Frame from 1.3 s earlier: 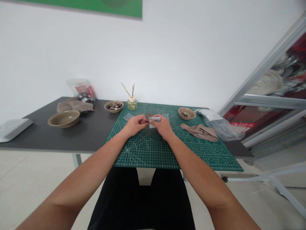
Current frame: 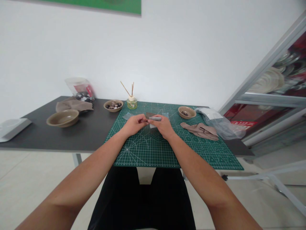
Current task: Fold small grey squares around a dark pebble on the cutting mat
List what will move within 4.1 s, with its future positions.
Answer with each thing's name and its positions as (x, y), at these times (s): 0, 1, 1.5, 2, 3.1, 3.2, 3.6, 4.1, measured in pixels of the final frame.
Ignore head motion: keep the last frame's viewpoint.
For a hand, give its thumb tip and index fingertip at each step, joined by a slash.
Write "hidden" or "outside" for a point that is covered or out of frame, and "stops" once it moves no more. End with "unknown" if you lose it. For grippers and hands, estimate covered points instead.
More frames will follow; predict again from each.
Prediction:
left hand: (148, 123)/(144, 124) (147, 124)/(144, 125) (149, 122)/(144, 123) (149, 119)/(146, 116) (147, 121)/(144, 122) (145, 121)/(144, 122) (145, 121)/(143, 122) (148, 119)/(144, 118)
right hand: (148, 120)/(150, 120) (149, 120)/(151, 120) (150, 119)/(151, 119) (155, 116)/(155, 115) (149, 123)/(142, 116) (148, 123)/(141, 116) (149, 123)/(141, 116) (150, 121)/(143, 114)

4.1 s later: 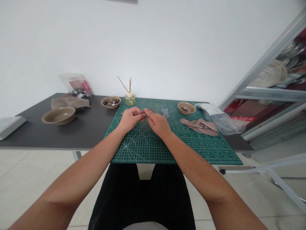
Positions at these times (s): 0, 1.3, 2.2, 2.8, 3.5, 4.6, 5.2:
right hand: (149, 118)/(141, 110) (149, 119)/(141, 110) (149, 119)/(141, 110) (149, 119)/(141, 110) (149, 119)/(141, 110) (152, 114)/(146, 110) (147, 116)/(148, 113)

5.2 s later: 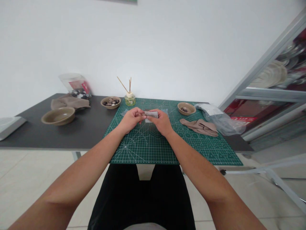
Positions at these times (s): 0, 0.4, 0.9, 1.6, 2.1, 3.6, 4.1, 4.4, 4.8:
small grey sandpaper square: (151, 116) (152, 117) (152, 118) (153, 118) (154, 117) (152, 119) (145, 125) stops
small dark pebble: (144, 114) (145, 117) (145, 117) (145, 116) (146, 114) (139, 111) (139, 111) (144, 116) (148, 124)
left hand: (148, 118)/(143, 115) (148, 120)/(144, 117) (149, 120)/(144, 117) (148, 120)/(146, 117) (147, 117)/(145, 113) (142, 112)/(141, 109) (141, 112)/(138, 108) (144, 116)/(142, 111) (143, 127)/(145, 125)
right hand: (147, 117)/(148, 113) (146, 117)/(147, 115) (146, 117)/(147, 116) (146, 117)/(148, 117) (148, 115)/(150, 115) (151, 116)/(154, 112) (143, 125)/(143, 119) (143, 121)/(144, 115) (147, 127)/(147, 124)

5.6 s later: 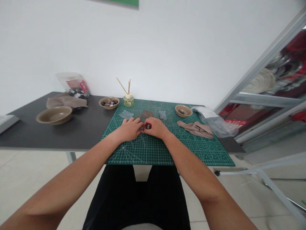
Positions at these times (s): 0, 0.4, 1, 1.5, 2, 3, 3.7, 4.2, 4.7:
left hand: (142, 131)/(143, 128) (142, 129)/(142, 128) (142, 130)/(141, 128) (142, 131)/(141, 127) (140, 129)/(140, 129) (140, 130)/(140, 128) (139, 130)/(142, 124) (139, 130)/(145, 119) (139, 130)/(145, 118)

